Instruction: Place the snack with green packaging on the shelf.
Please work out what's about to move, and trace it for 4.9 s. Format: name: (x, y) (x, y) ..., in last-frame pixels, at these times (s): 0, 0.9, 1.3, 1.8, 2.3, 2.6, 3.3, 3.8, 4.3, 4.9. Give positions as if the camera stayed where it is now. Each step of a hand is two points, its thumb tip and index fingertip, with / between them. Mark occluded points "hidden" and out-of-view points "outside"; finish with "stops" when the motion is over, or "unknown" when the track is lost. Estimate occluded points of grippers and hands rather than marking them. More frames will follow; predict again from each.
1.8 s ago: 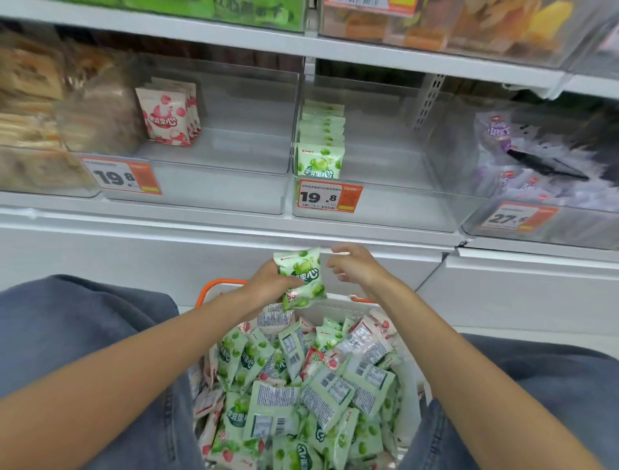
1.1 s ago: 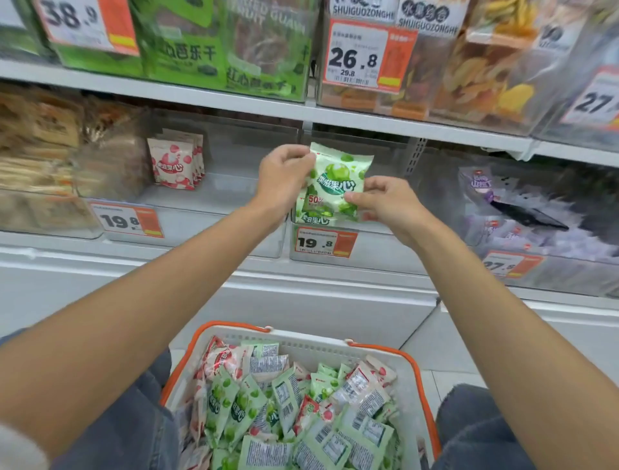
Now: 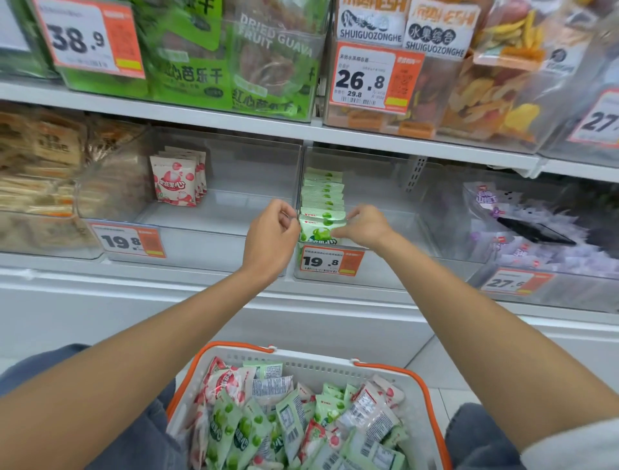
green snack packet: (251, 431) (253, 434) (306, 341) (334, 219) (325, 234) stops
green snack packet: (222, 426) (222, 426) (222, 426) (222, 426) (222, 426) (222, 426) (268, 401) (330, 263) (332, 234) (328, 233)
left hand: (293, 220)/(297, 219) (259, 418)/(265, 406) (300, 336)/(295, 327) (330, 203)/(325, 199) (316, 227)/(318, 214) (289, 296)/(291, 298) (266, 391)/(264, 386) (322, 243)/(320, 243) (324, 225)/(323, 223) (321, 225)/(322, 225)
right hand: (331, 232)/(345, 224) (304, 403)/(299, 404) (315, 329)/(315, 327) (347, 210)/(346, 204) (337, 232)/(340, 222) (324, 315)/(317, 317) (283, 395)/(283, 366) (340, 249)/(340, 251) (336, 241)/(342, 247) (338, 222)/(337, 221)

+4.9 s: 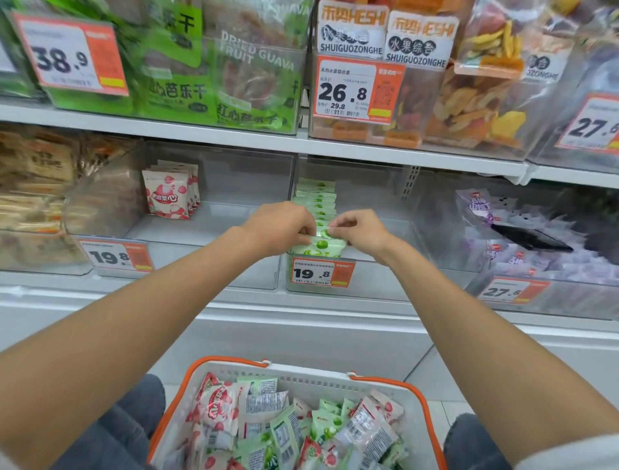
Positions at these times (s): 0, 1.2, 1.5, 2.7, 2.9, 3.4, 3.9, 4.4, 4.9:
green snack packet: hidden hidden hidden (282, 385) (286, 371) (324, 223) (319, 238) (321, 242) (332, 247)
left hand: (310, 236)/(312, 237) (298, 244)/(299, 243) (292, 333)/(286, 346) (277, 361)/(263, 373) (279, 352)/(271, 356) (320, 208)/(314, 204) (316, 225)/(319, 223) (325, 231)/(303, 235) (337, 243)/(307, 254)
right hand: (328, 233)/(328, 232) (340, 221)/(339, 235) (324, 322)/(324, 334) (277, 383)/(275, 382) (286, 370)/(285, 366) (328, 229)/(327, 217) (340, 217)/(337, 228) (342, 237)/(334, 240) (340, 235)/(337, 239)

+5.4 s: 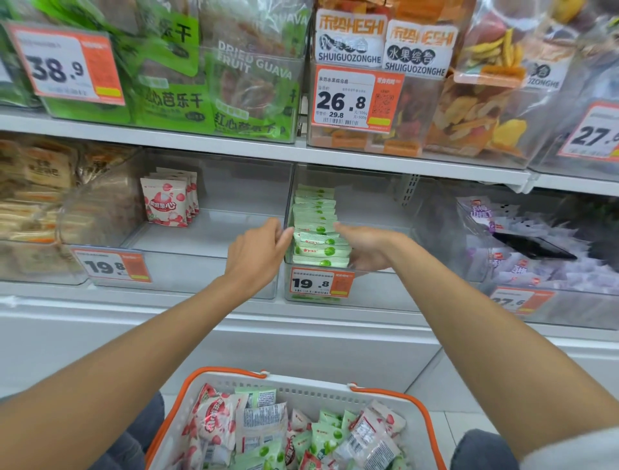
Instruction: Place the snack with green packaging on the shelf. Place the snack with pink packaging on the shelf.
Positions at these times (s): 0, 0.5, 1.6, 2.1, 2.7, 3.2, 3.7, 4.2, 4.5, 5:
pink snack packet: (263, 426) (263, 426) (263, 426) (253, 428) (244, 361) (184, 219) (170, 208) (163, 208) (157, 197) (157, 197)
left hand: (289, 226)/(274, 243) (289, 227)/(274, 243) (258, 378)/(253, 398) (240, 404)/(228, 423) (254, 339)/(260, 342) (153, 183)/(151, 223) (88, 192)/(84, 210) (90, 193)/(83, 207) (98, 196)/(95, 216) (212, 384)/(208, 398)
right hand: (330, 226)/(321, 249) (318, 217)/(309, 242) (318, 405)/(309, 407) (263, 428)/(265, 418) (256, 368)/(258, 354) (197, 235)/(205, 229) (182, 210)/(186, 209) (161, 218)/(178, 213) (179, 215)/(190, 211) (286, 387)/(283, 397)

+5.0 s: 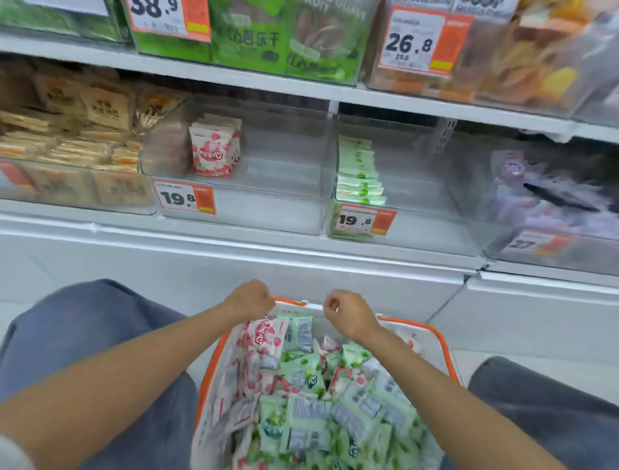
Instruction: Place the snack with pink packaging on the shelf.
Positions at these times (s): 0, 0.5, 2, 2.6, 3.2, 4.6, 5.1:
pink snack packet: (264, 336) (269, 339) (244, 149) (214, 158) (207, 147) stops
pink snack packet: (259, 373) (259, 373) (259, 373) (259, 373) (259, 373) (289, 302) (290, 270)
left hand: (266, 304)/(264, 315) (245, 326)/(260, 316) (218, 126)/(217, 163) (153, 137)/(153, 151) (158, 144)/(160, 157) (279, 304)/(274, 302) (283, 246)/(273, 276)
right hand: (329, 309)/(328, 316) (287, 346)/(288, 342) (252, 152)/(252, 154) (213, 171)/(223, 163) (225, 166)/(238, 170) (297, 337)/(297, 328) (295, 275)/(291, 276)

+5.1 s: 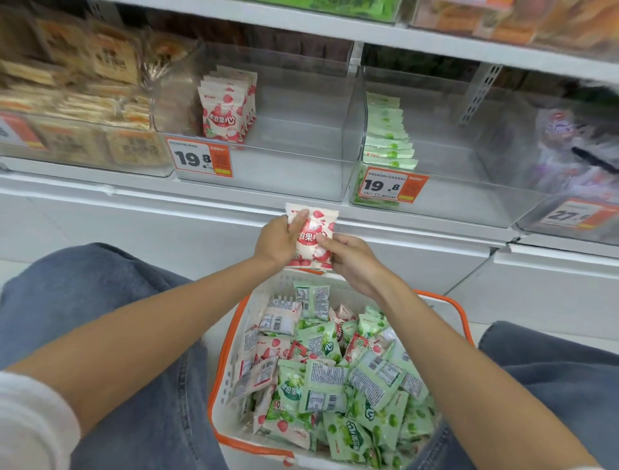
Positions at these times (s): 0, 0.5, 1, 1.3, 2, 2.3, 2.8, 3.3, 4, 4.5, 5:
pink snack packet: (310, 236) (255, 93) (224, 123) (220, 120) (220, 111) stops
pink snack packet: (280, 316) (280, 316) (280, 316) (280, 316) (280, 316) (280, 316) (291, 302) (284, 351) (298, 314) (304, 222) (250, 101)
left hand: (303, 211)/(292, 242) (178, 81)/(185, 123) (146, 92)/(154, 118) (146, 92)/(156, 118) (254, 181)/(250, 195) (272, 293)/(276, 290) (279, 308)/(290, 292) (274, 316)/(290, 308) (305, 304)/(278, 302) (296, 187)/(295, 212) (193, 73)/(197, 98)
right hand: (316, 242)/(311, 243) (259, 103)/(262, 106) (220, 134)/(234, 124) (208, 134)/(229, 121) (295, 174)/(290, 176) (344, 312)/(339, 315) (342, 309)/(337, 309) (331, 329)/(320, 324) (311, 329)/(301, 302) (303, 240)/(305, 225) (252, 117)/(257, 113)

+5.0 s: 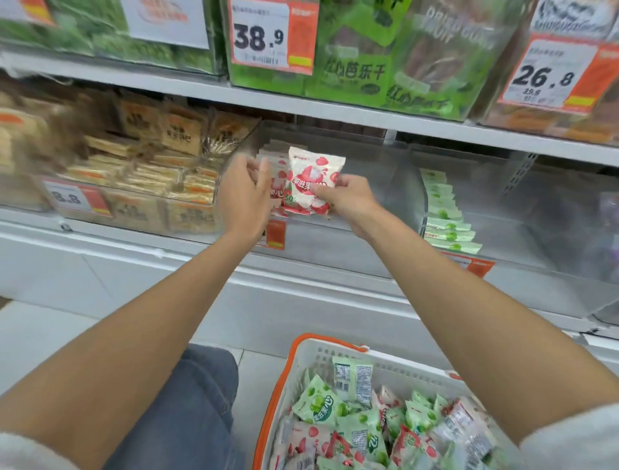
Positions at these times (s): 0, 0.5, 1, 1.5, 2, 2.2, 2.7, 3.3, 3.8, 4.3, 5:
pink snack packet: (311, 182) (267, 202) (268, 199) (269, 196) (264, 190) stops
pink snack packet: (309, 439) (309, 439) (309, 439) (309, 439) (309, 439) (309, 439) (309, 439) (330, 389) (344, 304) (283, 182) (264, 198)
left hand: (262, 158)/(261, 177) (232, 164)/(233, 182) (237, 167)/(238, 183) (237, 168)/(240, 185) (241, 169)/(244, 186) (288, 202)/(288, 214) (301, 404)/(296, 399) (332, 384)/(314, 391) (345, 262)/(325, 291) (214, 173)/(221, 198) (210, 175)/(216, 197)
right hand: (309, 193)/(315, 190) (265, 202)/(279, 193) (265, 203)/(279, 194) (265, 201)/(280, 191) (289, 199)/(298, 203) (328, 215)/(322, 214) (392, 422)/(387, 430) (349, 417)/(351, 379) (343, 318)/(339, 312) (281, 197)/(288, 191) (254, 215)/(271, 202)

